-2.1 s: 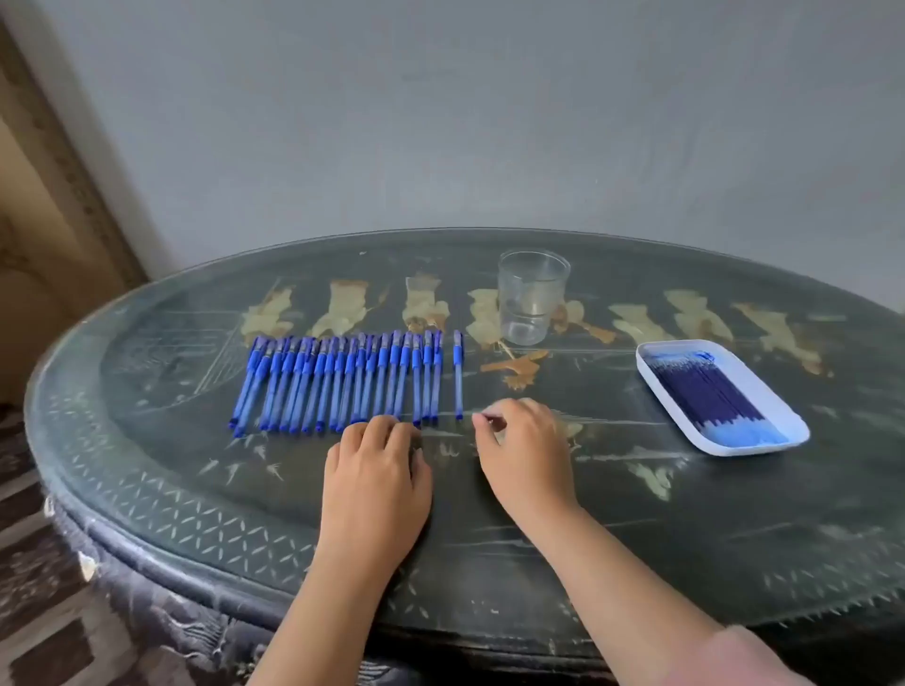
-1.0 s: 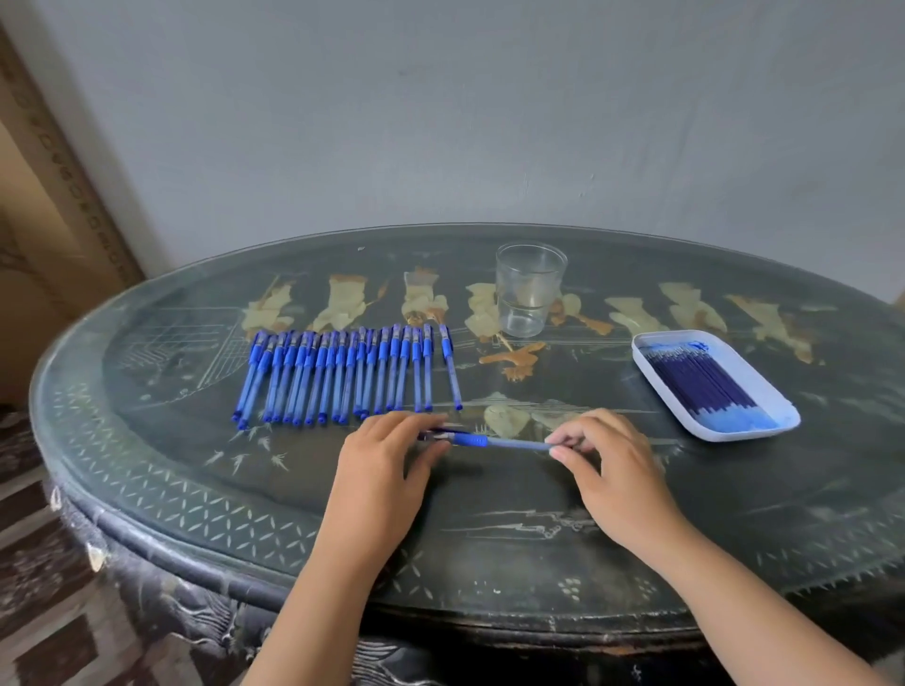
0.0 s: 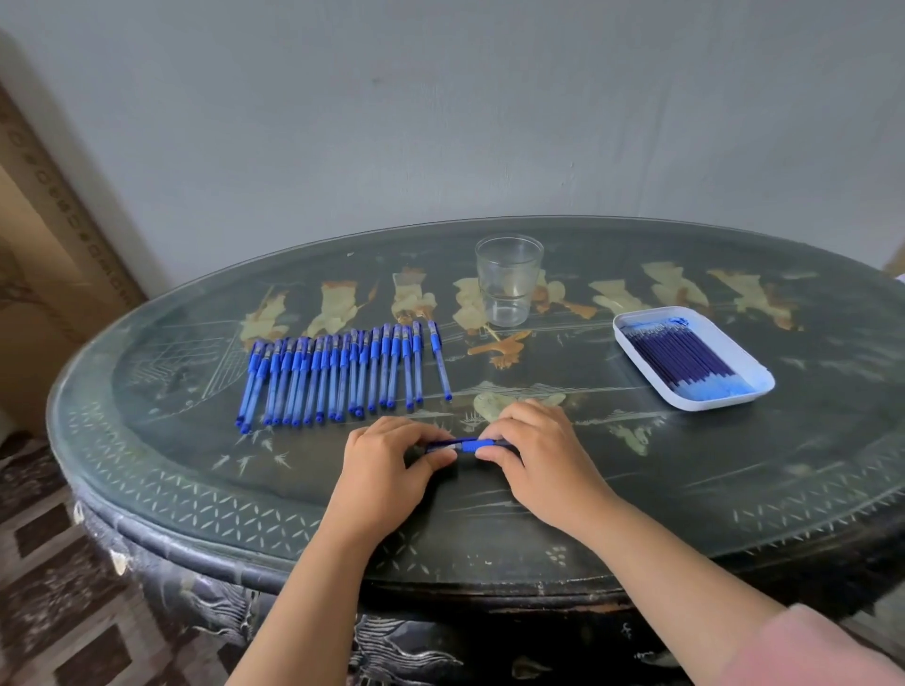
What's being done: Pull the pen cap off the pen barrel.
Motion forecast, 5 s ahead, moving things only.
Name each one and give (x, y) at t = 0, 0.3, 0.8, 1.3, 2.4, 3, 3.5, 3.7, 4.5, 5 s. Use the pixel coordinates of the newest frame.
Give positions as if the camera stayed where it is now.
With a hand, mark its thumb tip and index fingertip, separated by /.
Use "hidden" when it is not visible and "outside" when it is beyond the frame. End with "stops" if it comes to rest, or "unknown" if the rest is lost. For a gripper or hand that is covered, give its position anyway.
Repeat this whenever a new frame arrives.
blue pen barrel: (498, 446) (498, 444) (517, 426) (511, 429) stops
clear and blue pen cap: (440, 444) (438, 443) (428, 427) (433, 431) hidden (433, 428) stops
small metal pen tip: hidden hidden (467, 419) (463, 426) (458, 432) (458, 427) (461, 428) (456, 428) (420, 419) hidden
left hand: (453, 457)/(452, 440) (452, 449)/(450, 440) (430, 441)/(428, 425) (436, 442)/(429, 412) (456, 438)/(457, 437) (465, 426)/(460, 431) (468, 425)/(463, 408) (459, 422)/(463, 429) (431, 421)/(442, 412) (431, 453)/(427, 446)
right hand: (481, 453)/(483, 451) (481, 451)/(484, 451) (502, 432)/(506, 431) (500, 431)/(499, 433) (491, 439)/(492, 432) (489, 434)/(488, 425) (489, 438)/(489, 425) (488, 435)/(488, 426) (493, 429)/(492, 427) (497, 426)/(494, 424)

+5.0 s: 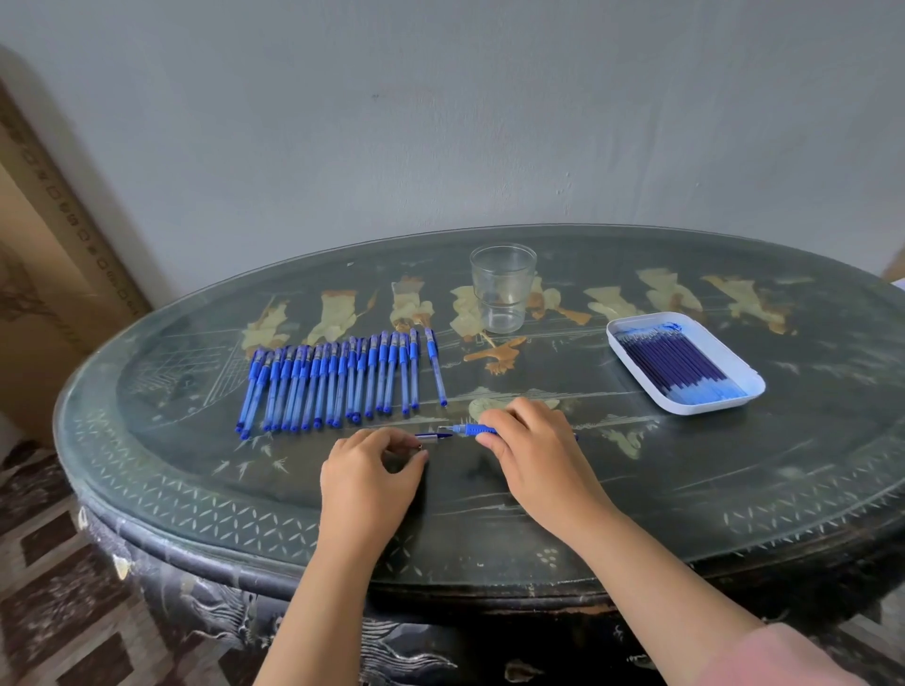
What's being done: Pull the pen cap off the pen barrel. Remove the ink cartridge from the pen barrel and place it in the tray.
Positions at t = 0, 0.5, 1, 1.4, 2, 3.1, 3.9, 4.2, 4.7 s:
blue pen barrel: (499, 431) (504, 420) (507, 421) (511, 426) (522, 425) (372, 364) (378, 367) stops
pale blue ink cartridge: hidden hidden (494, 361) (508, 364) (565, 301) (585, 352) (588, 372) stops
left hand: (425, 457)/(421, 451) (426, 451)/(415, 434) (514, 453)/(504, 437) (511, 458)/(506, 446) (514, 462)/(514, 449) (385, 389)/(374, 376) (392, 391)/(381, 378) stops
right hand: (489, 430)/(487, 429) (495, 422)/(492, 416) (496, 400)/(494, 393) (504, 368)/(499, 368) (572, 281)/(575, 246) (593, 355)/(592, 349) (671, 367)/(653, 384) (667, 366)/(660, 378) (662, 360)/(662, 376)

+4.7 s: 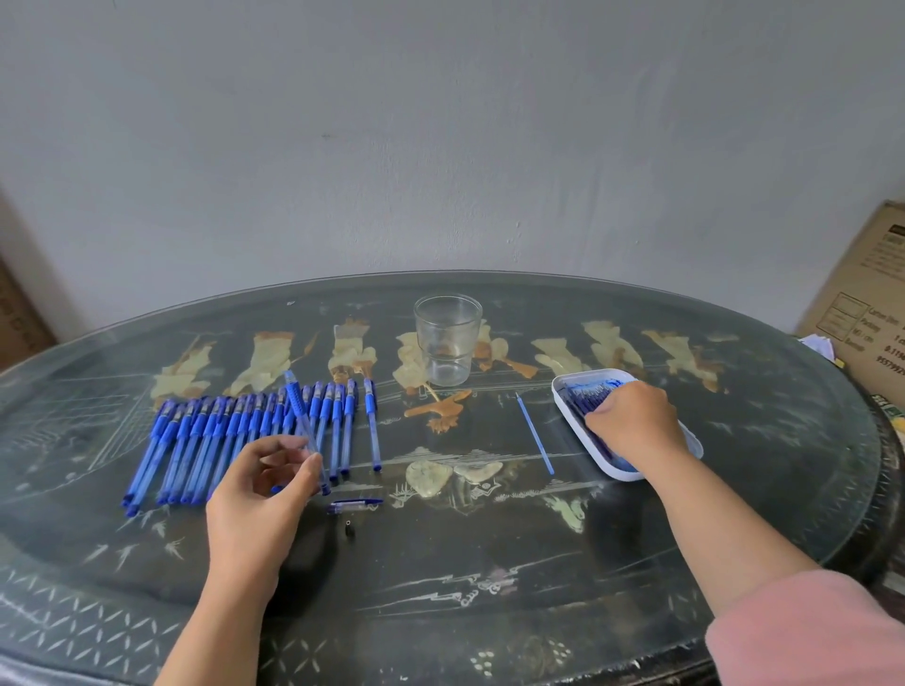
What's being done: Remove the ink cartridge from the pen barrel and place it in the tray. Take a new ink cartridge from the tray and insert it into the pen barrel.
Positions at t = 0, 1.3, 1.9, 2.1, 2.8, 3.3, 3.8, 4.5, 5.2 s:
blue pen barrel: (307, 431) (332, 448) (329, 452) (321, 443) (311, 473) (342, 487) (342, 493) stops
small metal pen tip: (349, 529) (349, 529) (349, 529) (349, 529) (363, 505) (363, 405) (357, 426) stops
dark blue ink cartridge: (587, 410) (378, 316) (324, 367) (320, 433) hidden hidden hidden hidden hidden
left hand: (322, 460)/(309, 446) (331, 476)/(327, 459) (329, 476)/(324, 456) (324, 472)/(317, 454) (315, 513)/(305, 499) (334, 533)/(333, 516) (339, 535)/(337, 514) stops
right hand: (606, 420)/(606, 439) (374, 327)/(371, 328) (325, 386)/(323, 387) (342, 418)/(337, 410) (366, 506)/(363, 503) (375, 405)/(363, 389) (343, 428)/(354, 428) (333, 429)/(368, 423) (341, 434)/(358, 429)

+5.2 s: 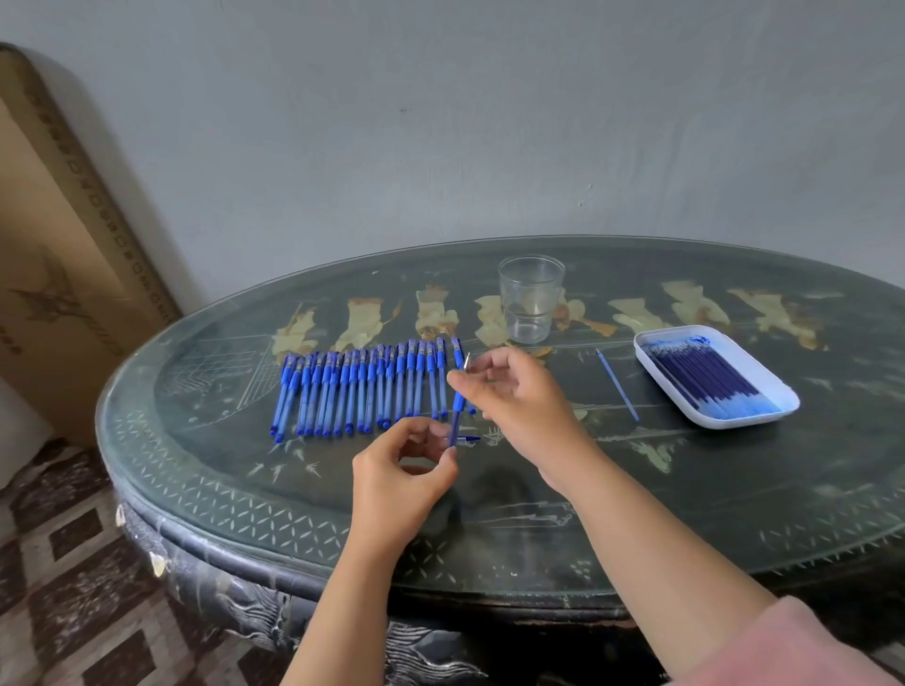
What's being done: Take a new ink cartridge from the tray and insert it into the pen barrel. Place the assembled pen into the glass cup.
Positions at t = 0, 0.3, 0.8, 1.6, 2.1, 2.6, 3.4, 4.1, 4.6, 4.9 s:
blue pen barrel: (455, 424) (457, 424) (454, 423) (438, 413) (450, 417) (446, 418) (448, 417) (541, 331) (554, 258) (544, 290)
clear and blue pen cap: (464, 438) (464, 438) (464, 438) (495, 369) (454, 344) (444, 360) (449, 360) (584, 284) (593, 219) (561, 251)
small metal pen tip: (465, 364) (470, 363) (465, 364) (432, 359) (451, 363) hidden hidden hidden hidden hidden
left hand: (452, 458)/(451, 442) (452, 459)/(451, 443) (451, 458)/(449, 442) (444, 450)/(436, 436) (453, 449)/(448, 435) (452, 454)/(445, 438) (453, 457)/(448, 437) (397, 412)/(400, 404) (359, 389)/(365, 382) (361, 388)/(368, 384)
right hand: (455, 371)/(465, 369) (463, 366)/(468, 370) (461, 363)/(455, 367) (500, 372)/(491, 352) (457, 345)/(449, 323) (444, 368)/(436, 350) (448, 370)/(444, 357) (567, 300)/(587, 269) (582, 232)/(602, 212) (555, 260)/(564, 248)

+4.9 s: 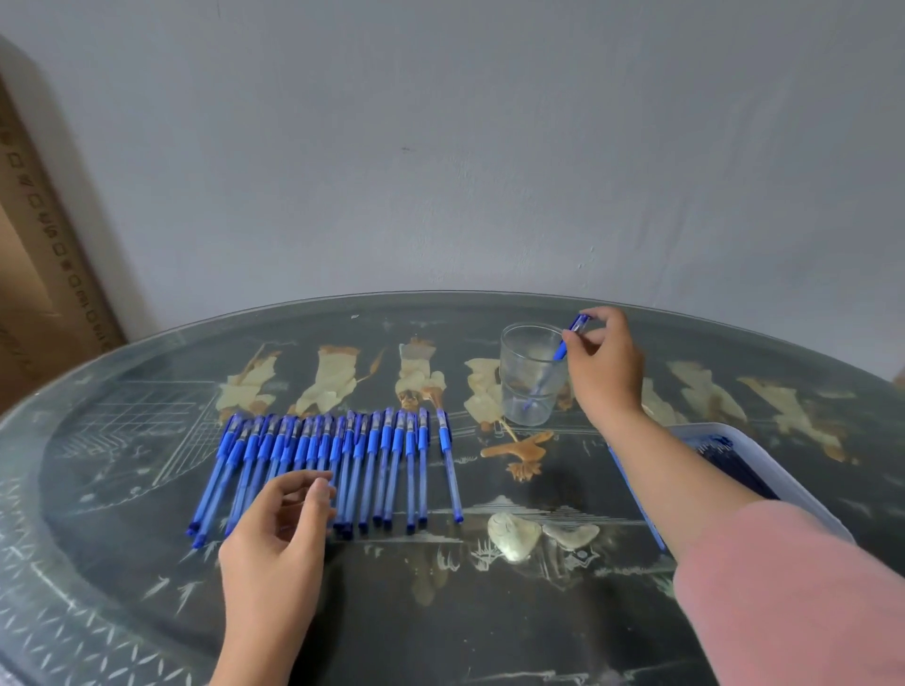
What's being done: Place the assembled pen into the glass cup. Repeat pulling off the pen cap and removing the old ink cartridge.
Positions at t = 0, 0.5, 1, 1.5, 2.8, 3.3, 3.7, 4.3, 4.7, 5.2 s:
blue pen barrel: (451, 468) (451, 468) (455, 463) (533, 515) (618, 580) (611, 576) (601, 595) stops
clear and blue pen cap: (443, 420) (443, 420) (436, 422) (487, 476) outside (569, 667) outside stops
small metal pen tip: hidden hidden hidden hidden (544, 566) (538, 560) (530, 578) (525, 587) (532, 589) (532, 590)
left hand: (320, 485)/(331, 481) (320, 483)/(328, 481) (323, 484)/(327, 485) (320, 487)/(325, 484) (492, 558)/(510, 593) (475, 568)/(467, 548) (538, 608)/(537, 575) (519, 587)/(514, 605) (546, 598)/(525, 561) (537, 584)/(524, 580)
right hand: (569, 336)/(579, 323) (597, 362)/(619, 352) (455, 459)/(457, 462) (550, 531)/(541, 523) (594, 574)/(584, 573) (589, 578)/(578, 567) (587, 587)/(560, 574) (580, 593)/(560, 579) stops

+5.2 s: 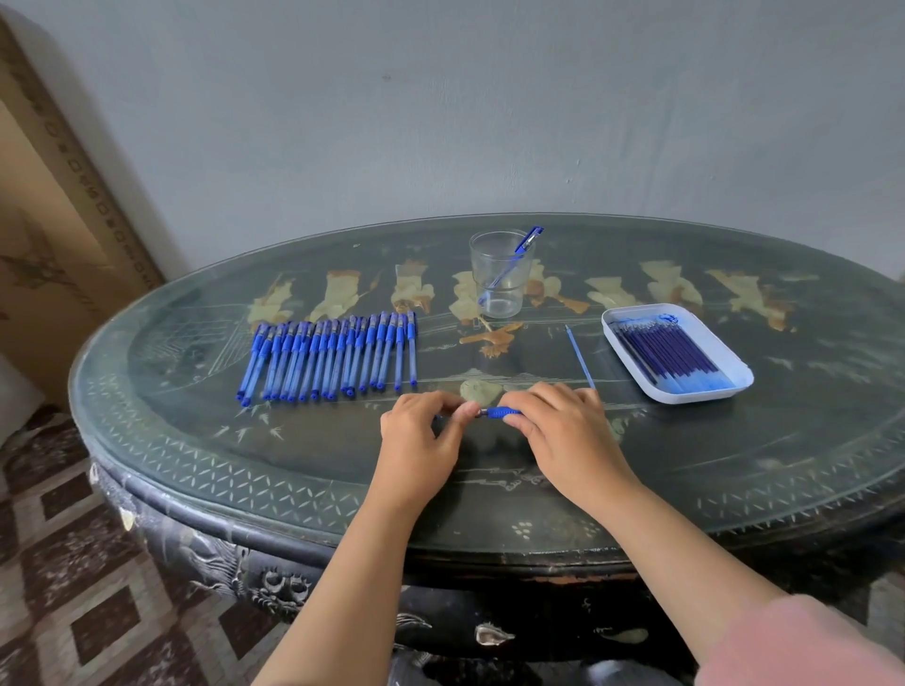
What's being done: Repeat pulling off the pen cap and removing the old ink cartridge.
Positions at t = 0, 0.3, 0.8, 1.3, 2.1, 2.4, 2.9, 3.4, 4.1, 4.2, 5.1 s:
blue pen barrel: (522, 413) (522, 413) (519, 413) (521, 412) (527, 406) (526, 406) (526, 405) (479, 403) (485, 407) (485, 409) (363, 354)
small metal pen tip: (477, 412) (475, 411) (472, 412) (469, 408) (454, 410) (455, 411) (457, 410) hidden hidden hidden (460, 418)
blue ink cartridge: hidden hidden hidden hidden (480, 403) (479, 403) (479, 402) (472, 350) (509, 312) (524, 290) (582, 364)
left hand: (477, 405)/(473, 409) (476, 416)/(472, 414) (468, 401)/(467, 431) (470, 403)/(470, 421) (458, 428)/(461, 407) (460, 428)/(461, 408) (463, 427)/(468, 409) (495, 424)/(476, 412) (490, 431)/(477, 421) (490, 431)/(478, 423) (381, 367)/(373, 368)
right hand: (513, 417)/(506, 409) (514, 416)/(505, 408) (512, 417)/(502, 407) (512, 415)/(504, 406) (520, 408)/(509, 401) (520, 409)/(509, 403) (518, 408)/(509, 400) (475, 388)/(472, 380) (522, 271)/(512, 271) (546, 243)/(537, 236) (559, 336)/(565, 337)

